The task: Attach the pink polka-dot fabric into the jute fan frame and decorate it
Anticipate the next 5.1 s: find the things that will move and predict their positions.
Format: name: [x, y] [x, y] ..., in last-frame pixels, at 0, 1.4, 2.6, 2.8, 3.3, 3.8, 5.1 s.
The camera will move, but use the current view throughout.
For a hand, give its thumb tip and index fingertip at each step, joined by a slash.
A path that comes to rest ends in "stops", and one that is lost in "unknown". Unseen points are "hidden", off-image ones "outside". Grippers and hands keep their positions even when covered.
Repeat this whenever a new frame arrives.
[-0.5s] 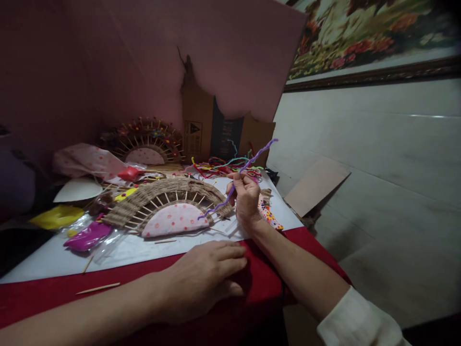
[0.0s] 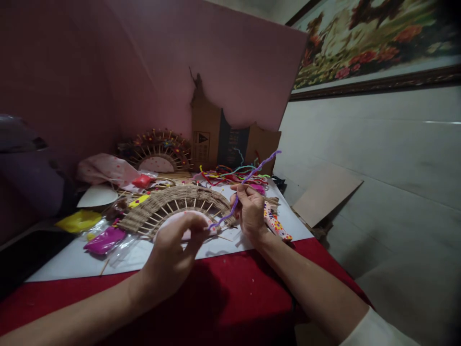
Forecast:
purple pipe cleaner: [242, 185] [246, 224] [240, 218] [241, 218] [238, 218] [232, 218] [237, 213]
left hand: [207, 234]/[207, 237] [193, 225]/[193, 228] [196, 232]/[191, 234] [194, 237]/[192, 234] [196, 230]/[192, 234] [195, 230]/[193, 236] [192, 232]/[198, 238]
right hand: [239, 184]/[234, 189] [199, 233]/[198, 235] [201, 235]/[201, 242] [200, 238]/[200, 244] [201, 237]/[199, 240] [203, 236]/[198, 240] [204, 233]/[200, 237]

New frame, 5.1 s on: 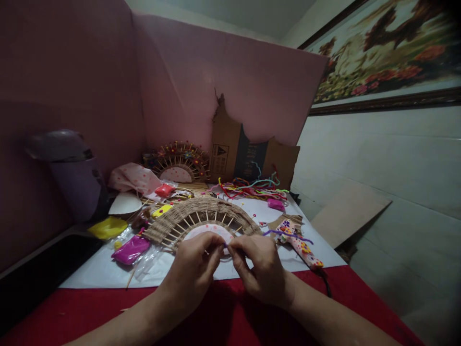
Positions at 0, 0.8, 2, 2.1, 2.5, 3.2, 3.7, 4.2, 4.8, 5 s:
purple pipe cleaner: [271, 232] [271, 234] [273, 235] [267, 233] [270, 237] [257, 231] [269, 241] [262, 228] [269, 232] [272, 235]
left hand: [224, 248]/[229, 255] [226, 245]/[226, 260] [225, 259]/[222, 268] [223, 269]/[219, 274] [227, 242]/[224, 263] [218, 268]/[215, 279] [228, 246]/[225, 258] [219, 264]/[219, 279] [229, 247]/[227, 264] [227, 246]/[223, 266]
right hand: [235, 251]/[231, 254] [235, 251]/[229, 254] [234, 257]/[225, 261] [232, 266]/[225, 272] [234, 252]/[229, 255] [229, 265]/[224, 274] [233, 251]/[226, 259] [228, 261]/[225, 270] [233, 251]/[225, 252] [233, 251]/[223, 249]

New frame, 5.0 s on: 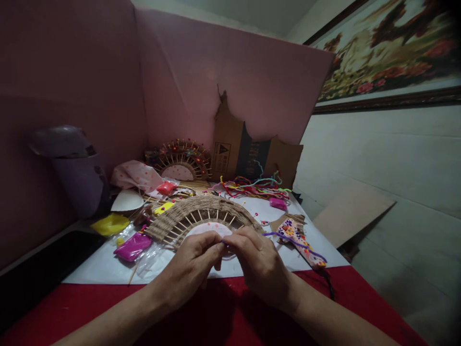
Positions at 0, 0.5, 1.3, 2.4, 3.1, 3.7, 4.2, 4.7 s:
purple pipe cleaner: [275, 234] [265, 232] [268, 232] [267, 233] [259, 229] [262, 229] [264, 228] [260, 234]
left hand: [230, 244]/[225, 264] [224, 276]/[214, 288] [224, 266]/[216, 274] [228, 250]/[222, 264] [226, 269]/[218, 272] [230, 251]/[220, 262] [230, 241]/[218, 262] [231, 258]/[217, 271]
right hand: [235, 249]/[225, 247] [231, 270]/[227, 279] [232, 260]/[225, 268] [238, 252]/[231, 260] [233, 261]/[227, 270] [238, 255]/[231, 262] [238, 251]/[232, 257] [234, 259]/[229, 265]

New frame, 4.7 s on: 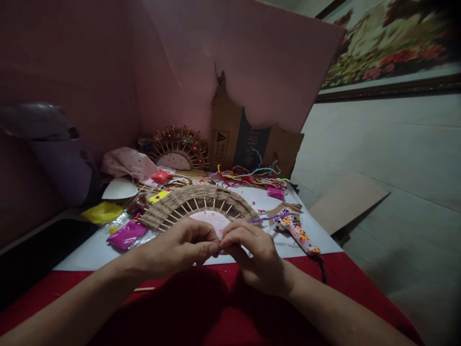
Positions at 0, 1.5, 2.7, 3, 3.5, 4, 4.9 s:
purple pipe cleaner: [256, 221] [258, 219] [255, 223] [263, 222] [265, 224] [272, 232] [281, 250]
left hand: [225, 245]/[211, 258] [224, 242]/[214, 252] [219, 258]/[208, 264] [223, 232]/[214, 247] [225, 236]/[213, 252] [224, 236]/[213, 250] [225, 233]/[214, 245]
right hand: [229, 246]/[223, 252] [231, 244]/[222, 245] [225, 257]/[220, 263] [231, 243]/[225, 244] [232, 241]/[224, 245] [231, 241]/[223, 241] [230, 236]/[227, 239]

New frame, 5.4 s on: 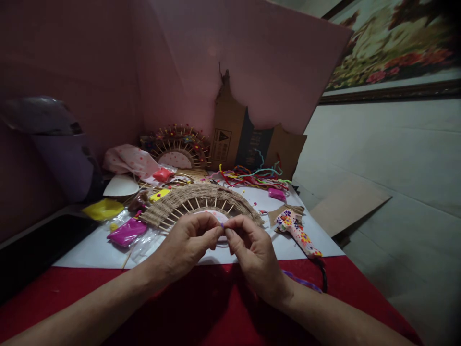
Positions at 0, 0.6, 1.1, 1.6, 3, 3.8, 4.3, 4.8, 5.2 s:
purple pipe cleaner: [287, 274] [226, 223] [222, 224] [236, 252] [279, 311] [221, 230] [241, 289] [266, 292] [264, 282]
left hand: [228, 230]/[222, 242] [230, 224]/[229, 234] [226, 224]/[225, 228] [226, 223]/[224, 229] [226, 222]/[225, 226] [229, 228]/[220, 238] [227, 231]/[224, 238] [227, 227]/[226, 230] [226, 232]/[226, 236]
right hand: [228, 232]/[225, 232] [225, 230]/[229, 228] [224, 228]/[226, 234] [223, 227]/[224, 236] [227, 229]/[224, 231] [228, 233]/[223, 234] [228, 229]/[228, 235] [227, 225]/[228, 233] [225, 239]/[226, 243]

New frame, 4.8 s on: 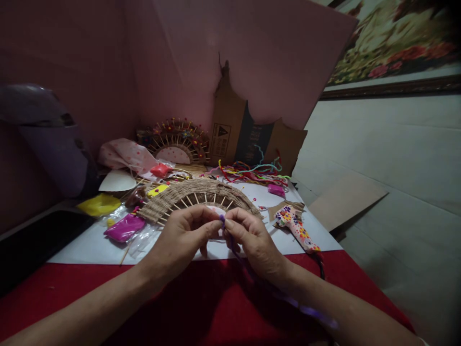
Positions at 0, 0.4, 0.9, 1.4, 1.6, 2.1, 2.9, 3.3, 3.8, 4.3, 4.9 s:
purple pipe cleaner: [267, 286] [265, 277] [272, 286] [268, 289] [267, 287] [261, 296] [242, 289] [273, 284] [278, 269] [274, 261] [243, 195]
left hand: [227, 222]/[225, 225] [225, 227]/[225, 231] [226, 225]/[219, 236] [227, 237]/[225, 240] [228, 233]/[222, 240] [221, 213]/[219, 220] [222, 217]/[222, 220] [222, 221]/[224, 224] [222, 220]/[222, 224] [227, 226]/[225, 233] [222, 219]/[222, 221]
right hand: [226, 220]/[228, 228] [224, 234]/[225, 238] [222, 237]/[221, 243] [228, 246]/[228, 249] [227, 244]/[227, 249] [222, 222]/[224, 232] [220, 227]/[224, 229] [222, 228]/[228, 234] [222, 228]/[226, 231] [223, 237]/[227, 241] [223, 220]/[225, 223]

